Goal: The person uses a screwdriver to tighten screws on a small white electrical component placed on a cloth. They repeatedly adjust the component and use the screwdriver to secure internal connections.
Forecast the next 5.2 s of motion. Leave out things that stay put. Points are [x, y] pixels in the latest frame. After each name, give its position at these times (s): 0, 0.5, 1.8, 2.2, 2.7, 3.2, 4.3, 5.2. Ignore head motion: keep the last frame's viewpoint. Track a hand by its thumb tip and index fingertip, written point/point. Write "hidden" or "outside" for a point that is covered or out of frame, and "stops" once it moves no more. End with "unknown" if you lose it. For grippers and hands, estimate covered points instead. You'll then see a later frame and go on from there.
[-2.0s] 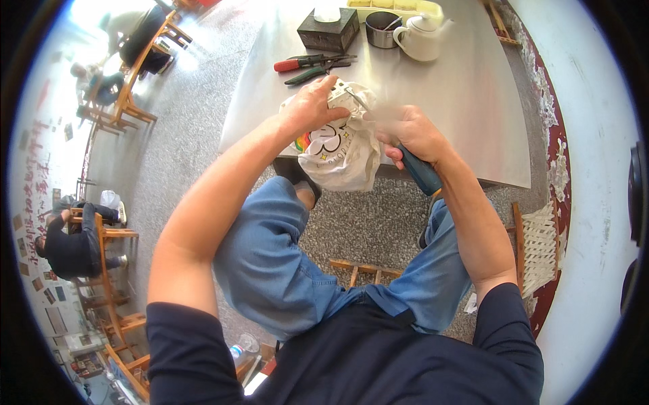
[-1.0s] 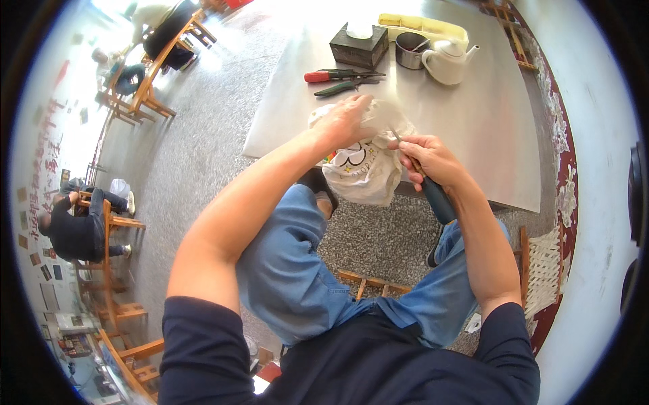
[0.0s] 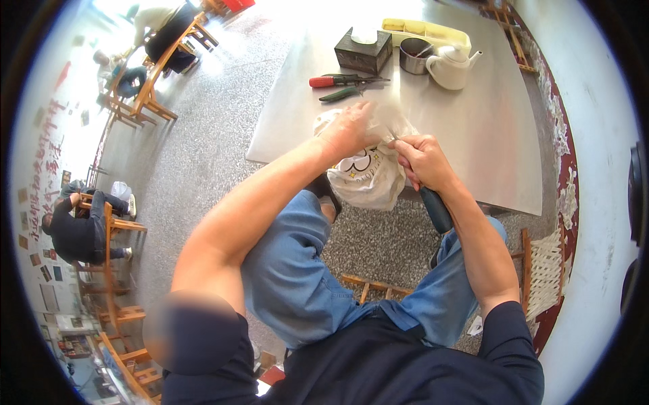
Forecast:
small white electrical component: [376, 118] [383, 120] [385, 132] [386, 131] [388, 133] [392, 128] [381, 137] [383, 139]
dark teal-handled screwdriver: [425, 188] [429, 189] hidden [477, 174] [479, 175] hidden [487, 184] [479, 180]
left hand: [377, 138]/[374, 105] [381, 141]/[378, 110] [384, 158]/[378, 120] [381, 158]/[381, 124] [381, 158]/[382, 123] [381, 157]/[383, 122] [376, 158]/[378, 120] [382, 157]/[379, 125]
right hand: [395, 143]/[386, 149] [401, 143]/[393, 151] [387, 121]/[402, 144] [388, 121]/[396, 139] [388, 121]/[398, 140] [395, 123]/[398, 141] [392, 142]/[392, 155] [393, 143]/[392, 155]

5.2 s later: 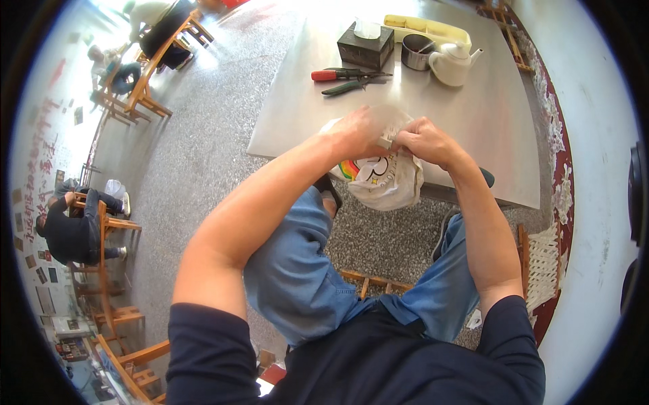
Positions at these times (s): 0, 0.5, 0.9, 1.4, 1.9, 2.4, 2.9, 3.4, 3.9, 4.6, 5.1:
small white electrical component: [388, 135] [386, 134] [386, 134] [388, 133] [384, 133] [388, 120] [392, 130] [380, 126] stops
dark teal-handled screwdriver: [483, 175] [480, 175] [480, 177] [483, 173] [486, 181] [482, 180] [478, 180] [475, 179] [462, 163] [458, 161] [457, 159]
left hand: [387, 153]/[385, 120] [385, 151]/[387, 118] [386, 152]/[390, 118] [388, 152]/[391, 116] [388, 149]/[392, 106] [383, 134]/[383, 108] [386, 146]/[391, 110] [378, 141]/[381, 109] [373, 132]/[378, 108] [375, 133]/[381, 109] [373, 128]/[378, 113]
right hand: [399, 139]/[398, 150] [395, 137]/[397, 148] [396, 135]/[394, 148] [397, 136]/[397, 149] [395, 138]/[399, 149] [400, 126]/[391, 115] [406, 126]/[397, 123] [398, 127]/[401, 134] [393, 126]/[400, 129] stops

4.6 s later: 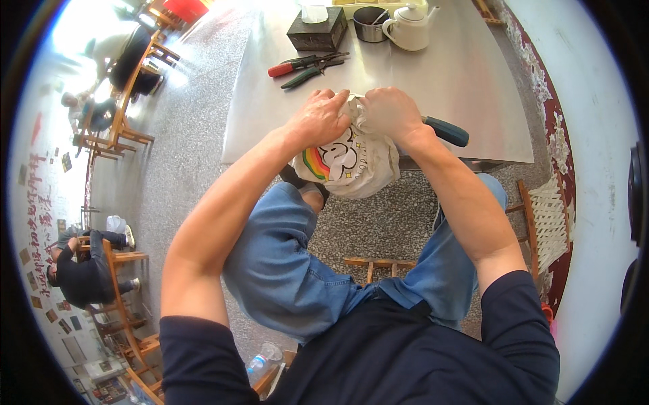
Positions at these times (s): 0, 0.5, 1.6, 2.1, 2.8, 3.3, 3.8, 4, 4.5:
small white electrical component: [351, 108] [347, 108] [325, 113] [325, 123] [328, 122] [330, 118] stops
dark teal-handled screwdriver: [437, 128] [435, 126] [433, 134] [435, 135] [445, 154] hidden hidden hidden hidden
left hand: [342, 116]/[344, 90] [339, 111]/[342, 95] [318, 96]/[326, 88] [322, 106]/[325, 94] [330, 119]/[330, 94] [333, 127]/[336, 95] [331, 123]/[332, 92] stops
right hand: [363, 104]/[371, 106] [361, 102]/[369, 105] [354, 116]/[365, 123] [356, 112]/[366, 120] [360, 124]/[364, 126] [361, 123]/[359, 119] [362, 123]/[359, 124] [359, 121]/[359, 123] [355, 117]/[359, 122]

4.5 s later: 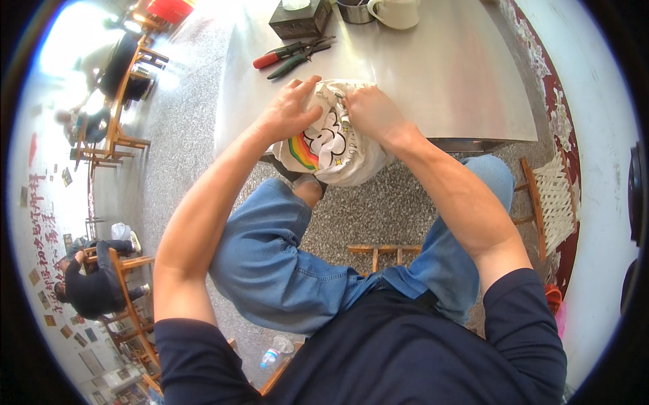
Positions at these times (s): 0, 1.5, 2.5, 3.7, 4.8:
left hand: [318, 110]/[315, 78] [310, 92]/[307, 74] [310, 103]/[314, 92] [328, 130]/[307, 79] [324, 122]/[305, 72]
right hand: [344, 101]/[350, 106] [327, 90]/[332, 82] [333, 93]/[331, 80] [345, 84]/[354, 86] [344, 66]/[355, 65]

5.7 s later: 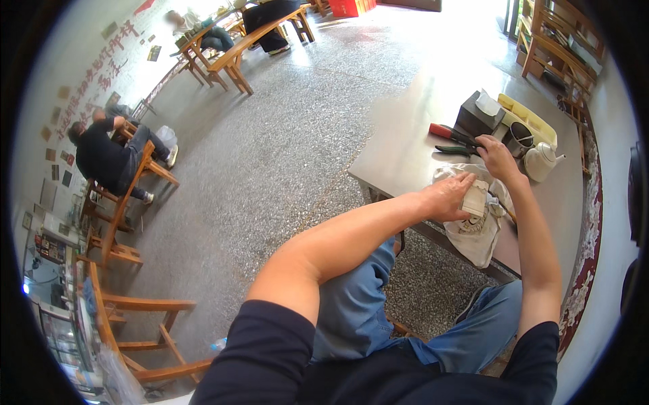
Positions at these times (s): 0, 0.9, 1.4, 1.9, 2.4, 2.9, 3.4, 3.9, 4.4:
red-handled screwdriver: [452, 136] [501, 125] [543, 194] [530, 198] [522, 235] [527, 228] [527, 208] [527, 211] [524, 212]
left hand: [468, 218]/[473, 172] [481, 208]/[471, 170] [478, 215]/[474, 186] [478, 218]/[475, 188] [478, 220]/[486, 193] [484, 221]/[483, 167] [483, 213]/[479, 179] [482, 211]/[480, 182] [483, 212]/[480, 184]
right hand: [483, 148]/[480, 140] [507, 158]/[510, 155] [513, 190]/[510, 189] [504, 199]/[505, 196] [501, 210]/[500, 205] [502, 204]/[500, 210] [501, 196]/[497, 196] stops

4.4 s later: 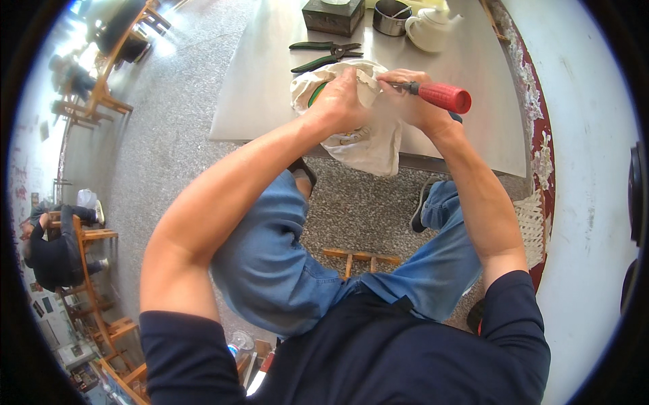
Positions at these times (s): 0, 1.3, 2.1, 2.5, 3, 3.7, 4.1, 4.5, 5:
small white electrical component: [367, 88] [363, 92] [368, 96] [360, 99] [362, 107] [365, 104] stops
red-handled screwdriver: [421, 89] [415, 86] [424, 83] [441, 72] [433, 65] [424, 72] [418, 81] [415, 84] [417, 66]
left hand: [370, 109]/[353, 80] [366, 109]/[354, 76] [371, 114]/[352, 78] [367, 99]/[362, 75] [360, 94]/[358, 74] [360, 92]/[357, 74] [362, 91]/[358, 71] [363, 87]/[359, 72] [358, 91]/[358, 71]

